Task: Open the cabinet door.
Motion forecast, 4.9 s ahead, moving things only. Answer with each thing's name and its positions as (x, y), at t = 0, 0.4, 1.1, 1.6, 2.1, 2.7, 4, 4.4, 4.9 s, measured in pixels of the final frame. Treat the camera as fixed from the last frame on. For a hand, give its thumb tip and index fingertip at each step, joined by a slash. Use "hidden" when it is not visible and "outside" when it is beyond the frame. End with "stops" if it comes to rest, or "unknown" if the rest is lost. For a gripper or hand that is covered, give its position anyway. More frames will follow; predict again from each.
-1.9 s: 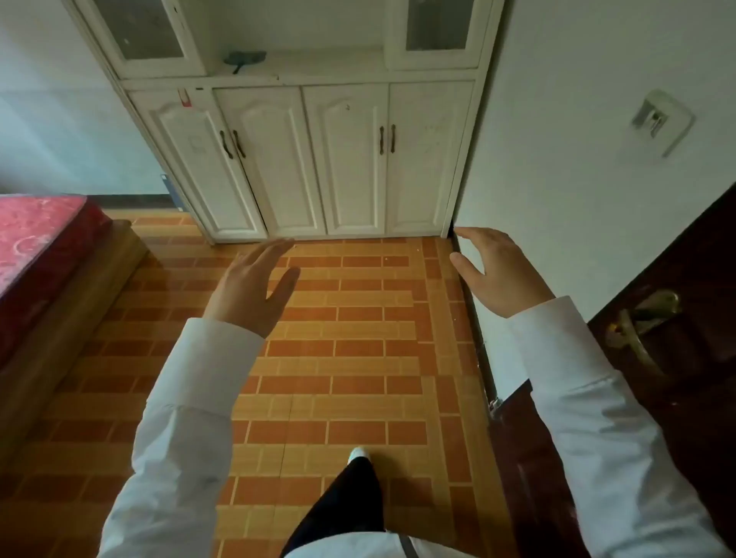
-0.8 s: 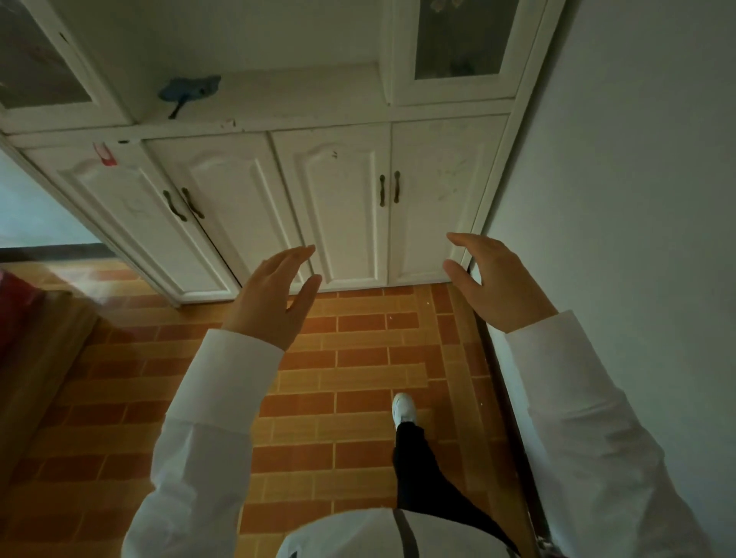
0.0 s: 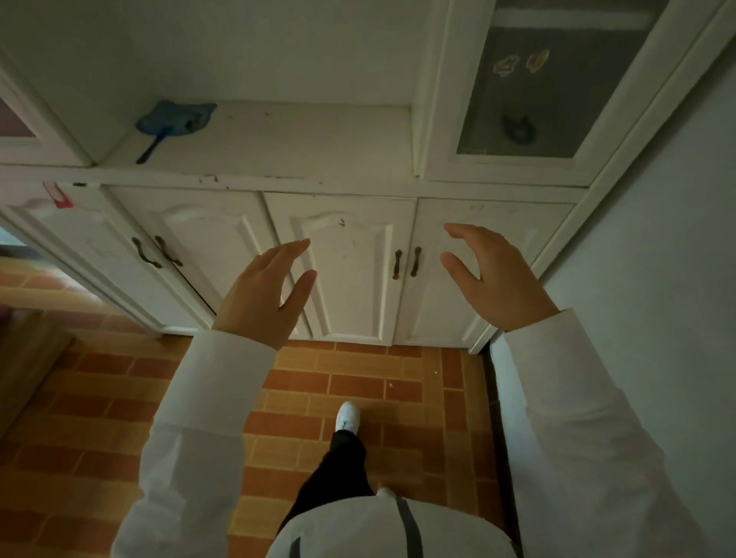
white cabinet door with glass panel: (546, 75) (546, 75) (546, 75) (546, 75) (546, 75) outside outside outside outside
left hand: (310, 273)/(306, 240) (319, 156)/(321, 135) (349, 89)/(359, 76) (382, 2)/outside outside outside outside outside outside
right hand: (444, 255)/(447, 225) (410, 156)/(423, 141) (415, 107)/(433, 96) outside outside outside outside outside outside

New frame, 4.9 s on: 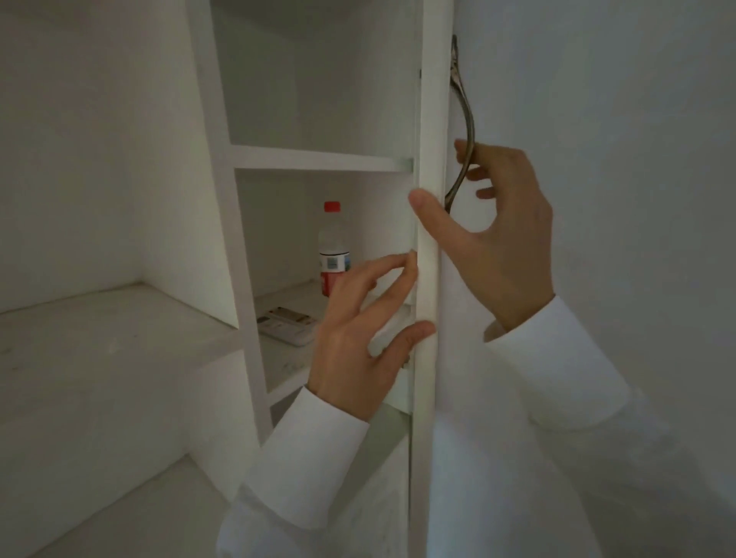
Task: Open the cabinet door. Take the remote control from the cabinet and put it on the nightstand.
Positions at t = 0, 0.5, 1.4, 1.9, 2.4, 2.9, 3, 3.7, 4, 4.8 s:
white cabinet door with glass panel: (432, 224) (490, 218) (595, 198) (603, 201) (628, 218) stops
left hand: (429, 319)/(408, 258) (531, 325)/(511, 255) (660, 295)/(650, 244) (657, 282)/(654, 238) (640, 280)/(629, 237) (516, 299)/(494, 257) (489, 303)/(459, 267) (312, 325)/(282, 310) (293, 322)/(264, 335) (298, 318)/(276, 321)
right hand: (420, 186)/(459, 147) (547, 187)/(574, 135) (689, 184)/(707, 138) (686, 185)/(693, 145) (693, 188)/(711, 143) (562, 236)/(550, 202) (528, 243)/(516, 211) (334, 302)/(328, 290) (303, 306)/(310, 312) (308, 312)/(309, 308)

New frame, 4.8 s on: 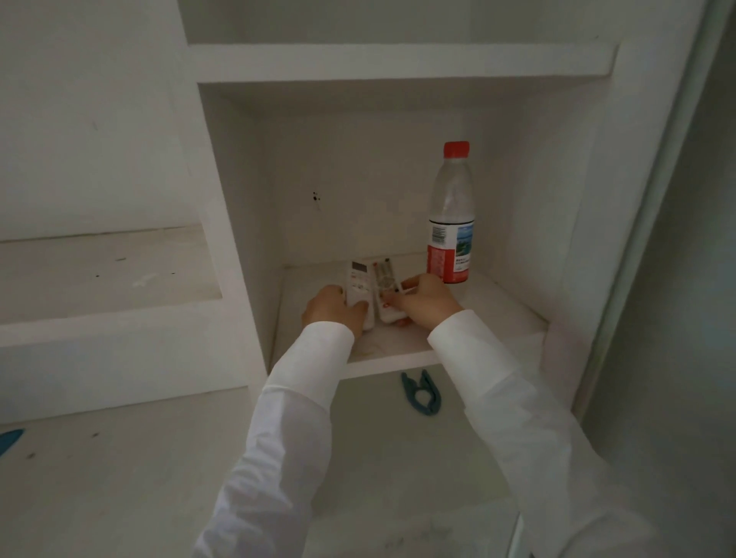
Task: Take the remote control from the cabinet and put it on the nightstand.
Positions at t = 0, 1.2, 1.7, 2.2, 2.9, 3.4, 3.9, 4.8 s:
white remote with display screen: (360, 295) outside outside hidden hidden hidden hidden hidden
white remote with colored buttons: (388, 290) outside outside hidden hidden hidden hidden hidden
left hand: (363, 300)/(346, 294) outside outside unknown
right hand: (382, 295)/(395, 290) outside outside unknown

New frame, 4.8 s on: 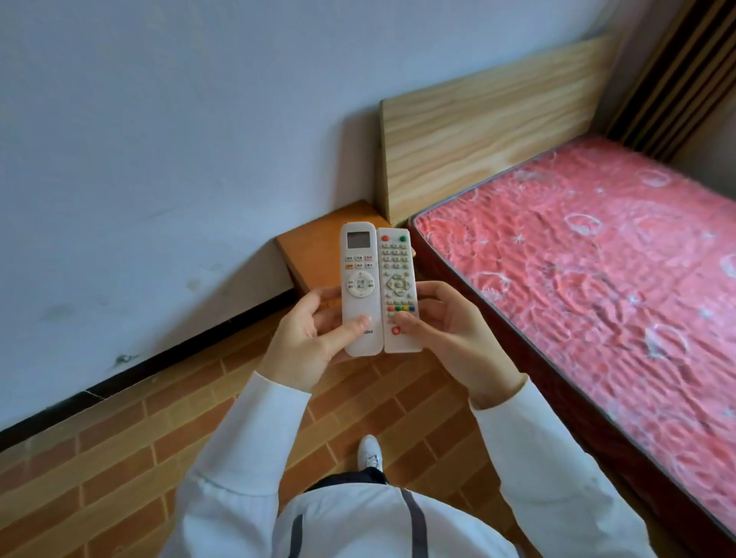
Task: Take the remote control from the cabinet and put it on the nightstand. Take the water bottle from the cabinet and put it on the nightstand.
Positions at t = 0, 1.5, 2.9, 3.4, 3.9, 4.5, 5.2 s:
white remote with display screen: (361, 289) (311, 158) (318, 246) stops
white remote with colored buttons: (398, 290) (328, 152) (327, 242) stops
left hand: (371, 317)/(355, 287) (321, 162)/(307, 165) (325, 250)/(316, 251) (323, 253)/(313, 252) (310, 232)/(302, 229) (285, 158)/(277, 153) (271, 156)/(258, 148)
right hand: (396, 312)/(401, 292) (330, 158)/(332, 157) (330, 247)/(331, 244) (333, 249)/(331, 245) (330, 221)/(329, 217) (327, 136)/(323, 132) (318, 131)/(308, 127)

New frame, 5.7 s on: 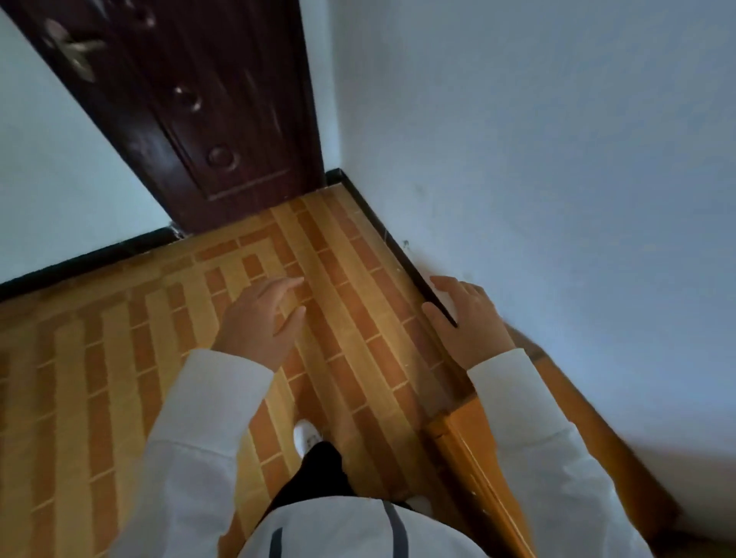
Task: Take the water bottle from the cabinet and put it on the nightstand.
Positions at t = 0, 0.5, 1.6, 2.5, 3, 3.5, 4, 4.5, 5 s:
left hand: (300, 306)/(304, 278) (62, 276)/(58, 251) outside outside outside outside outside outside outside
right hand: (428, 299)/(430, 276) (185, 231)/(193, 214) outside outside outside outside outside outside outside

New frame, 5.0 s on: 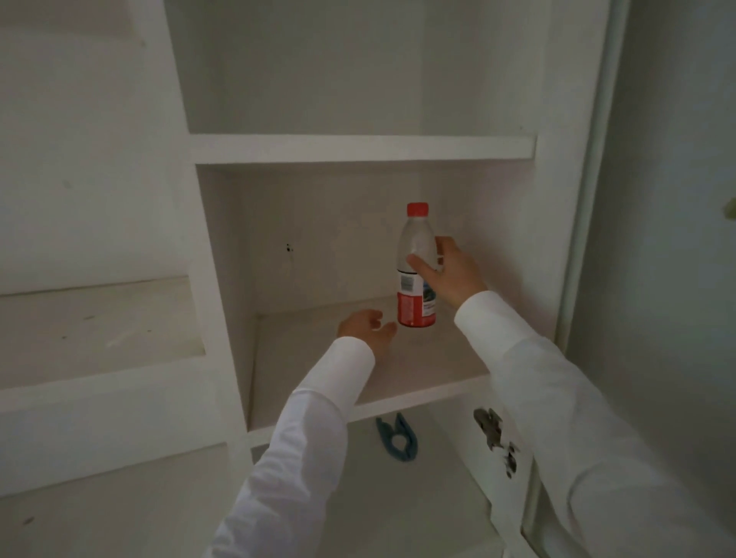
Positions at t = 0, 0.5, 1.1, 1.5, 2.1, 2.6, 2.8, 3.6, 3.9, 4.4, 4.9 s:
plastic water bottle with red cap: (416, 274) (417, 270) (387, 303) (329, 415) outside outside outside hidden hidden hidden hidden
left hand: (394, 324)/(382, 315) (394, 319)/(385, 325) (362, 371)/(369, 378) (296, 515)/(314, 512) outside outside unknown
right hand: (410, 257)/(428, 244) (412, 254)/(430, 238) (386, 284)/(406, 258) (315, 421)/(345, 364) outside outside unknown

